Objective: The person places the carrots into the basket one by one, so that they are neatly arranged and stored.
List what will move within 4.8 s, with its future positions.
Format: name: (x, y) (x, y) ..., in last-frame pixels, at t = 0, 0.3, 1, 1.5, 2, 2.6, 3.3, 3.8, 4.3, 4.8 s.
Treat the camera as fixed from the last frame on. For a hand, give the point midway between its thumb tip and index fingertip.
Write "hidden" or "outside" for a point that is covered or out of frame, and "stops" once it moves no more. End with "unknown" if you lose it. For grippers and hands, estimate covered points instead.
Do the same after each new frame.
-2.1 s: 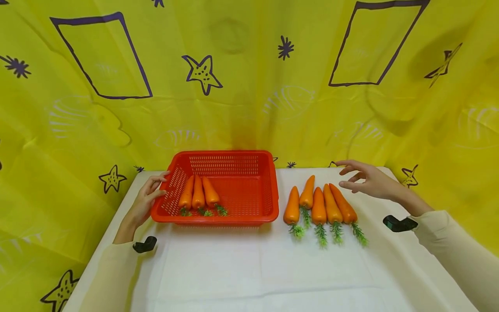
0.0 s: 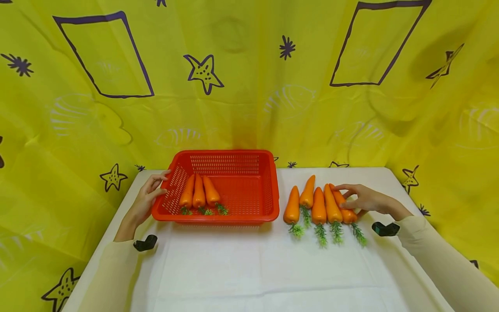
orange carrot with green leaves: (344, 205) (345, 206) (353, 191) (356, 183) (352, 178) (315, 161) (258, 161) (235, 176) (228, 184) (223, 189)
right hand: (341, 198) (342, 198) (352, 183) (358, 175) (352, 170) (315, 153) (254, 152) (232, 169) (224, 177) (220, 182)

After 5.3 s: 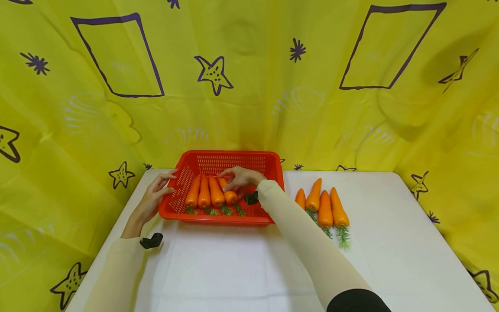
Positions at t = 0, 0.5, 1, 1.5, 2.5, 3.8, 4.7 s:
right hand: (224, 184) (223, 184) (229, 173) (258, 164) (333, 172) (338, 201) (336, 202)

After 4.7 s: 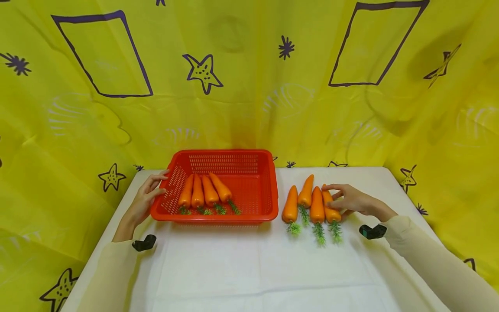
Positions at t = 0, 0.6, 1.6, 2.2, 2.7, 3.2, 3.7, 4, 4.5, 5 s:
orange carrot with green leaves: (330, 205) (337, 200) (326, 182) (286, 167) (251, 169) (235, 180) (234, 187) stops
right hand: (328, 198) (335, 191) (325, 176) (283, 159) (246, 162) (231, 174) (228, 181) stops

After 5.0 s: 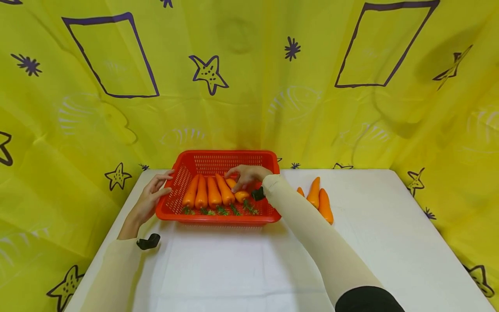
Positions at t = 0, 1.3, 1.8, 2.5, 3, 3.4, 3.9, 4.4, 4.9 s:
right hand: (232, 185) (282, 170) (324, 180) (330, 186) (329, 192) (326, 201) (323, 204) stops

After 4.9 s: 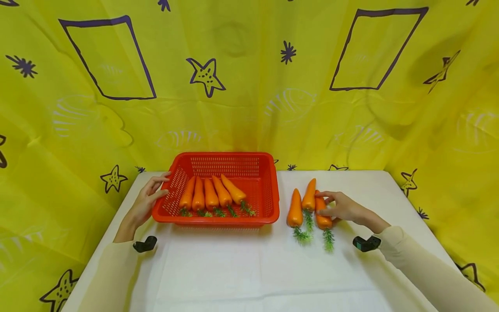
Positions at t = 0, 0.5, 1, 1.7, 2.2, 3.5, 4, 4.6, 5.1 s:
orange carrot with green leaves: (323, 212) (330, 199) (327, 188) (272, 173) (229, 175) (190, 190) stops
right hand: (321, 206) (328, 195) (326, 183) (270, 167) (225, 169) (189, 183) (188, 183) (196, 177) (225, 170)

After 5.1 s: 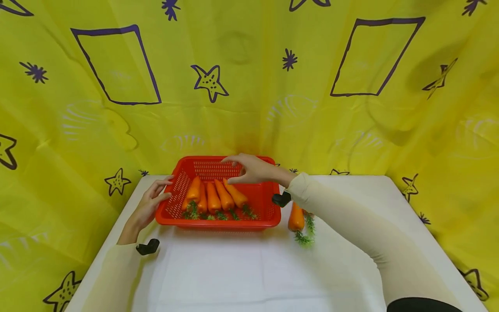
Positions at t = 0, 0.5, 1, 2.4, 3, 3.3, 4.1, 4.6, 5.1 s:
orange carrot with green leaves: (311, 200) (311, 200) (311, 200) (310, 201) (310, 201) (311, 201) (318, 195) (311, 183) (276, 171)
right hand: (228, 173) (270, 171) (305, 173) (313, 194) (311, 195) (312, 195) (318, 190) (311, 179) (274, 165)

